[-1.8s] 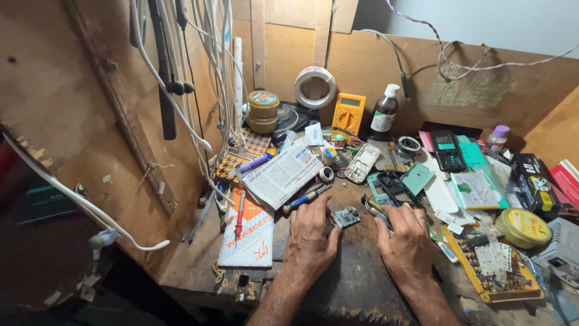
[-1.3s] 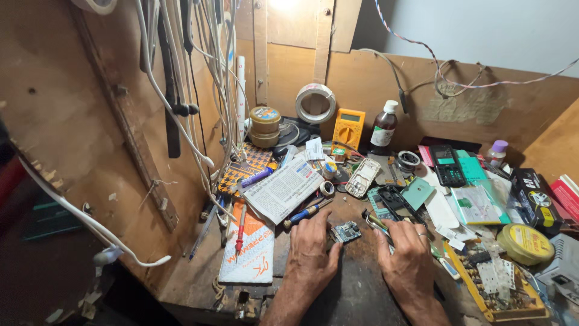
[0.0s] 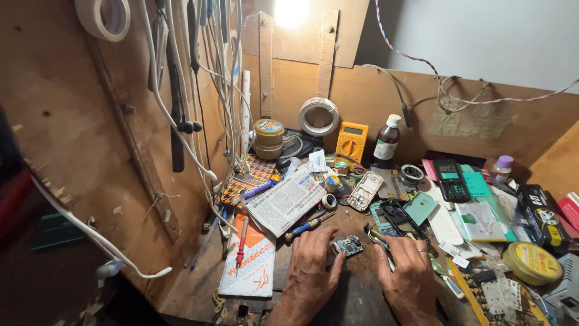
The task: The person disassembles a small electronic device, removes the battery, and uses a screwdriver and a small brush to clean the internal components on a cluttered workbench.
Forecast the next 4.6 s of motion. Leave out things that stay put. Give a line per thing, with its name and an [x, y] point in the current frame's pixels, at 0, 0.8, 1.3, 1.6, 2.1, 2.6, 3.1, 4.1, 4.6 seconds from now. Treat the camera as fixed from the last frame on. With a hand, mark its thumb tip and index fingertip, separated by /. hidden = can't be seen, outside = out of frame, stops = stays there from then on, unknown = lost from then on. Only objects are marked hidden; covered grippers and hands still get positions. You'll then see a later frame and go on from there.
blue-capped utility knife: [259, 190] [298, 184] [324, 179] [367, 233] [376, 241] [372, 247] [371, 248] [380, 246] [376, 247]
left hand: [342, 256]/[335, 229] [262, 185]/[264, 183] [324, 188]/[326, 174] [365, 236]/[355, 209] [343, 221]/[354, 224] [345, 227]/[346, 225] [346, 228]/[347, 228] [367, 227]/[356, 225] [362, 227]/[353, 229]
right hand: [378, 248]/[385, 237] [382, 249]/[388, 239] [383, 247]/[389, 237] [387, 240]/[388, 221] [396, 250]/[388, 244] [386, 255]/[380, 248] [383, 257]/[379, 247] [388, 245]/[376, 260] [383, 255]/[377, 266]

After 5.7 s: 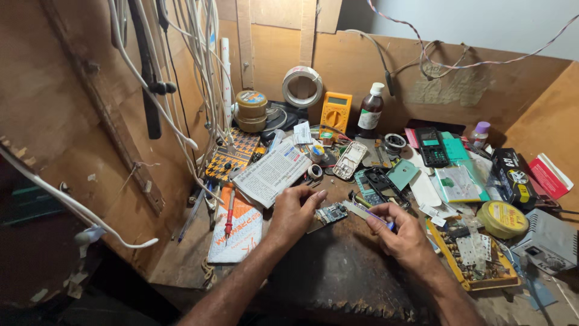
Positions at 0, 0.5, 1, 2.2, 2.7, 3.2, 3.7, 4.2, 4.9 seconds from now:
blue-capped utility knife: [369, 216] [361, 216] [357, 215] [354, 215] [356, 211] [356, 211] [369, 204] [363, 201] [354, 196]
left hand: [323, 192]/[319, 198] [321, 215]/[318, 215] [328, 224]/[318, 227] [323, 221]/[321, 219] [322, 221]/[321, 222] [324, 222]/[324, 222] [310, 189]/[313, 187] [329, 229]/[313, 211] [323, 220]/[314, 210]
right hand: [369, 220]/[366, 216] [356, 215]/[363, 211] [352, 214]/[359, 210] [350, 212]/[359, 208] [350, 210]/[359, 206] [350, 210]/[359, 204] [364, 208]/[364, 201] [355, 198]/[357, 191] [347, 194]/[349, 182]

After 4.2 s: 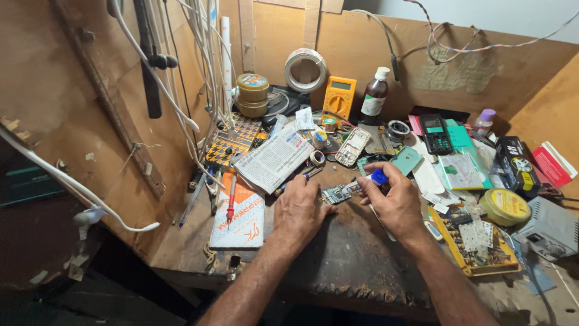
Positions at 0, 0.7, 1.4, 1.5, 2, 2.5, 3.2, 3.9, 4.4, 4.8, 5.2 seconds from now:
blue-capped utility knife: [369, 182] [360, 177] [355, 176] [354, 177] [355, 177] [356, 179] [357, 178] [368, 179] [371, 183] [361, 181] [354, 181]
right hand: [361, 179]/[364, 172] [353, 175]/[355, 162] [349, 174]/[351, 160] [350, 173]/[352, 158] [349, 175]/[351, 160] [348, 176]/[350, 162] [353, 174]/[355, 162] [382, 173]/[378, 168] [385, 176]/[382, 176] [362, 176]/[363, 165] [354, 177]/[356, 163]

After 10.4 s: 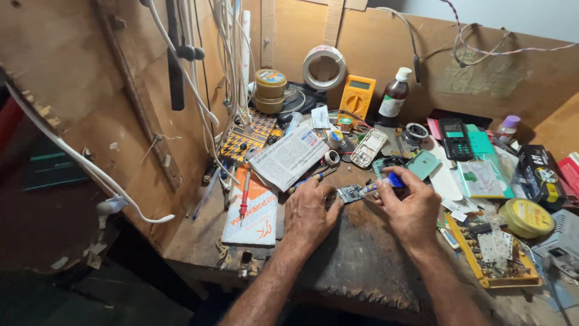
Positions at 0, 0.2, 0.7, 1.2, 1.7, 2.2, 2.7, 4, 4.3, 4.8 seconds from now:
blue-capped utility knife: [380, 185] [381, 183] [383, 186] [400, 207] [394, 220] [391, 222] [399, 214] stops
small round silver disc: hidden hidden hidden hidden [340, 205] [342, 203] hidden [347, 177] stops
left hand: [341, 203]/[332, 195] [342, 203]/[332, 193] [341, 202]/[333, 192] [303, 164]/[333, 171] [325, 195]/[331, 176] [341, 204]/[334, 174] [328, 190]/[323, 174] [338, 199]/[343, 189] [355, 213]/[354, 208] [354, 194]/[349, 179]
right hand: [379, 181]/[384, 171] [377, 181]/[382, 170] [384, 183]/[388, 174] [402, 204]/[409, 201] [389, 220]/[401, 212] [384, 226]/[398, 214] [414, 221]/[423, 209] [419, 229]/[423, 218] [382, 228]/[396, 226] [388, 203]/[395, 195]

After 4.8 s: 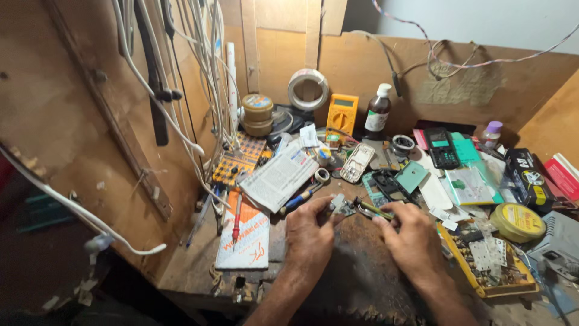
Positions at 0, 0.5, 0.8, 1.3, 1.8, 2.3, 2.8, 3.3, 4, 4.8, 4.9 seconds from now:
metal tweezers: [375, 213] [375, 209] [371, 207] [368, 208] [365, 209] [362, 212] [368, 218] [370, 221] [361, 219] stops
left hand: [340, 215]/[335, 200] [311, 220]/[330, 197] [314, 218]/[335, 197] [324, 211]/[332, 197] [325, 211]/[333, 198] [323, 212]/[336, 201] [324, 215]/[337, 207] [307, 218]/[327, 204] [317, 230]/[326, 229] [322, 228]/[326, 232] [323, 228]/[328, 231]
right hand: [376, 219]/[383, 211] [381, 213]/[386, 209] [375, 210]/[368, 206] [362, 212]/[358, 212] [360, 213]/[357, 215] [357, 214]/[357, 216] [360, 220]/[362, 214] [369, 223]/[370, 217] [358, 219]/[361, 214] stops

